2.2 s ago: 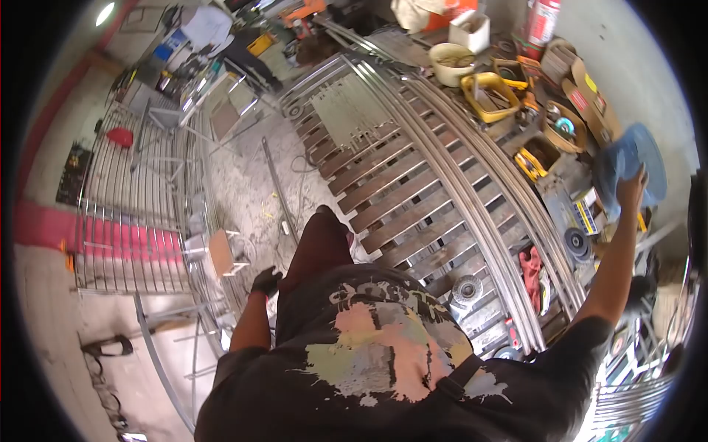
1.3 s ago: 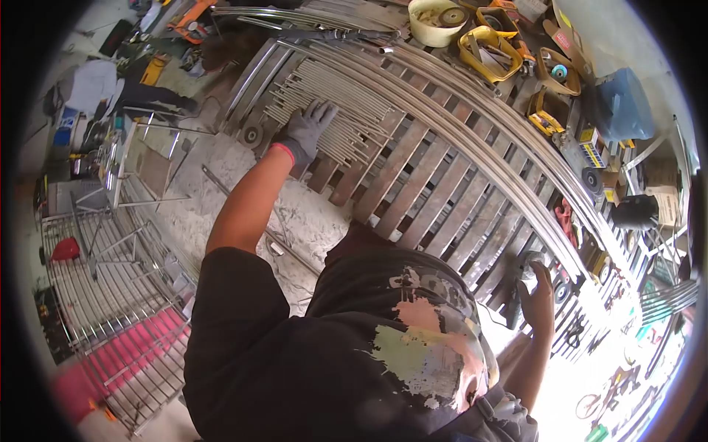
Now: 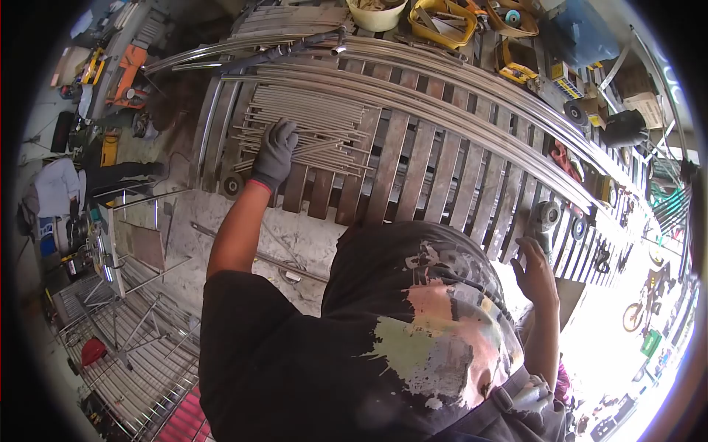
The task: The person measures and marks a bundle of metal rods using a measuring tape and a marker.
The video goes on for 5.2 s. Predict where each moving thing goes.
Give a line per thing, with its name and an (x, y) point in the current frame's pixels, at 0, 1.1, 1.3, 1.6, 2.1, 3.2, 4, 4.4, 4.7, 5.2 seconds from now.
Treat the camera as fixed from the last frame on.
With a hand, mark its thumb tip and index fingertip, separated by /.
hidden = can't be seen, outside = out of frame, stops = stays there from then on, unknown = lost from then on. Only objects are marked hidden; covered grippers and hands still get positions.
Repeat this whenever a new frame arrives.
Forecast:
bundle of short metal rods: (304, 149) (310, 148) (308, 150) (304, 150) (305, 145) (512, 135) (481, 147) (491, 150) (483, 151) (482, 156)
left hand: (292, 139)/(296, 119) (291, 151)/(304, 128) (288, 154)/(303, 125) (288, 155)/(303, 129) (292, 145)/(297, 138) (499, 164)/(506, 149) (465, 163)/(477, 149) (476, 172)/(477, 156) (470, 178)/(473, 152) (464, 192)/(471, 171)
right hand: (518, 262)/(521, 242) (499, 282)/(505, 265) (493, 291)/(499, 275) (488, 299)/(493, 283) (505, 288)/(509, 273) (519, 159)/(522, 166) (471, 159)/(476, 161) (486, 152)/(495, 158) (473, 162)/(481, 162) (470, 180)/(475, 173)

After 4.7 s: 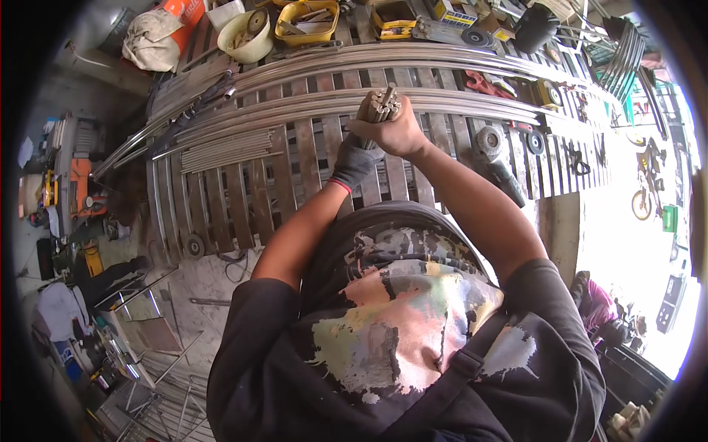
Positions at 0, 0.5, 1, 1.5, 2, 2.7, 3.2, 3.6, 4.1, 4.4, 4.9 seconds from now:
bundle of short metal rods: (377, 114) (372, 118) (374, 123) (380, 121) (383, 121) (404, 143) (390, 151) (387, 195) (446, 171) (480, 147) (454, 173)
left hand: (385, 145)/(376, 120) (376, 159)/(375, 138) (387, 140)/(383, 130) (383, 140)/(372, 105) (377, 140)/(381, 120) (394, 185)/(382, 176) (372, 197)/(363, 187) (369, 209)/(361, 199) (424, 155)/(425, 146) (461, 152)/(487, 120) (452, 188)/(434, 174)
right hand: (353, 127)/(364, 123) (356, 144)/(359, 135) (379, 104)/(360, 121) (356, 153)/(358, 130) (353, 139)/(362, 132) (414, 106)/(425, 109) (428, 123)/(445, 83) (419, 184)/(414, 174) (469, 199)/(466, 191) (496, 186)/(494, 182) (483, 180)/(475, 167)

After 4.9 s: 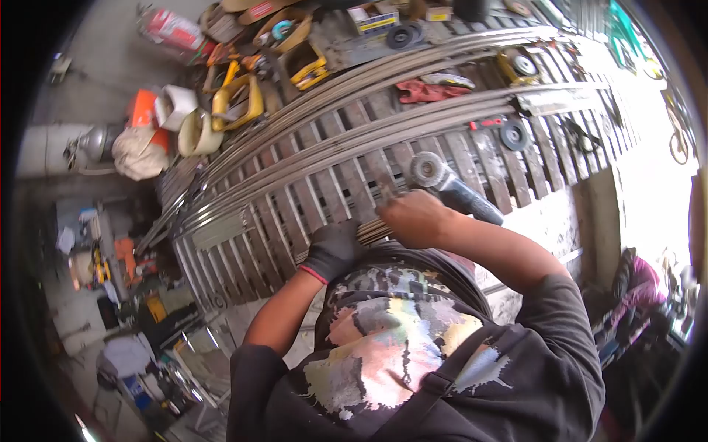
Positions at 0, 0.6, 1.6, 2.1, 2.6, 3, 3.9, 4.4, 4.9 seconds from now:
bundle of short metal rods: (371, 231) (296, 247) hidden hidden (292, 248) (294, 247) (289, 244) (295, 247) (298, 250)
red and white marker: hidden hidden hidden hidden hidden (236, 116) (301, 193) stops
left hand: (374, 245)/(357, 233) (299, 265)/(297, 269) unknown
right hand: (403, 232)/(394, 218) (379, 200)/(373, 177) unknown

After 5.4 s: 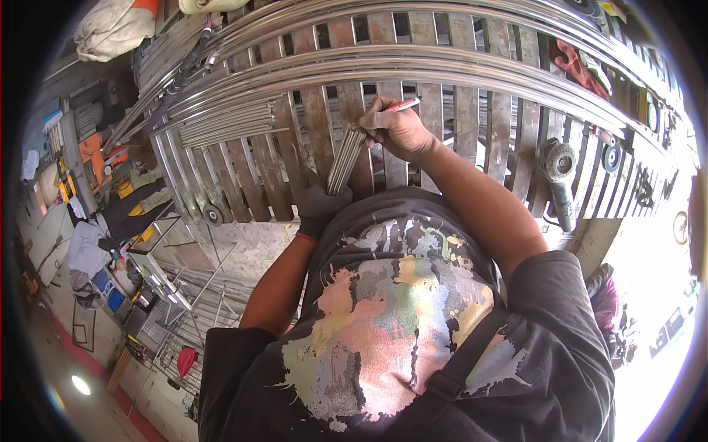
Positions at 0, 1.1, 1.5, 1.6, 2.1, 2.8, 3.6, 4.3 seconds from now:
bundle of short metal rods: (343, 165) (350, 169) (336, 177) (330, 173) (340, 197) (361, 229) (361, 262) (283, 198)
red and white marker: (397, 107) (359, 30) (512, 217) (517, 248) (476, 187) (447, 125) (437, 256) (528, 322)
left hand: (347, 190)/(331, 184) (343, 193)/(335, 187) (330, 201)/(320, 192) (327, 199)/(315, 190) (350, 235)/(330, 218) (372, 257)/(353, 236) (377, 272)/(371, 243) (293, 196)/(306, 186)
right hand: (363, 119)/(376, 122) (300, 13)/(295, 52) (457, 193)/(437, 166) (465, 227)/(442, 190) (371, 203)/(409, 166) (402, 161)/(415, 136) (426, 241)/(408, 234) (543, 289)/(529, 319)

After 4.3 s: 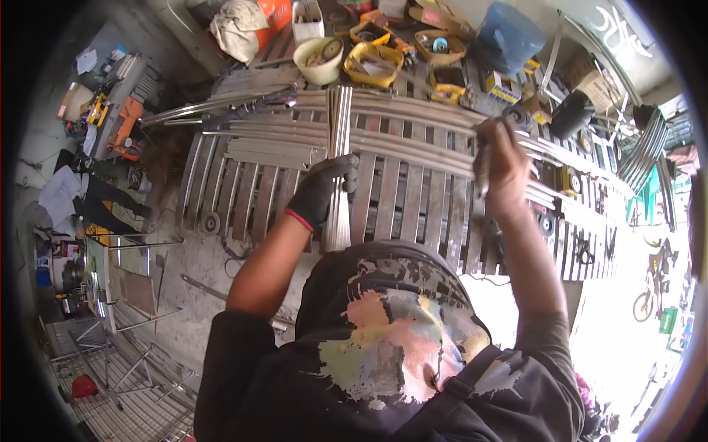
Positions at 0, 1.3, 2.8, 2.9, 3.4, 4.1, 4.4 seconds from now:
bundle of short metal rods: (338, 168) (330, 181) (330, 186) (330, 186) (331, 186) (320, 191) (341, 214)
red and white marker: (486, 166) (461, 112) (443, 124) (442, 123) (441, 126) (510, 186) (498, 209)
left hand: (348, 165)/(355, 166) (349, 225)/(362, 212) (351, 237)/(370, 227) (351, 237)/(371, 226) (351, 237)/(372, 224) (334, 206)/(325, 207) (338, 222)/(331, 211)
right hand: (481, 142)/(476, 133) (450, 106)/(434, 111) (440, 111)/(416, 127) (439, 112)/(415, 127) (443, 109)/(420, 128) (501, 181)/(494, 183) (486, 206)/(480, 208)

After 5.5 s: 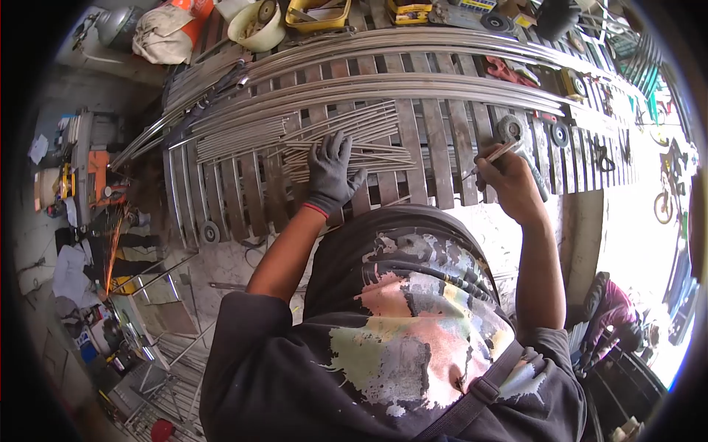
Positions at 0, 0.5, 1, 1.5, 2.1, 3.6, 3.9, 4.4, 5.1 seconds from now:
red and white marker: (494, 156) (478, 126) (581, 103) (598, 178) (518, 168) (538, 227) (534, 225) hidden hidden
angle grinder: (518, 146) (518, 146) (518, 146) (518, 146) (518, 146) (518, 146) (518, 146) (547, 197) (602, 188)
left hand: (362, 170)/(347, 138) (339, 222)/(335, 196) (336, 172)/(318, 145) (359, 179)/(348, 147) (354, 178)/(337, 143) (338, 184)/(342, 163) (337, 185)/(334, 165) (331, 205)/(305, 196) (333, 217)/(310, 201)
right hand: (480, 162)/(479, 166) (465, 131)/(462, 140) (563, 105)/(558, 109) (591, 173)/(583, 170) (516, 159)/(508, 163) (528, 229)/(536, 222) (532, 231)/(533, 220) (533, 195)/(546, 181) (579, 194)/(591, 195)

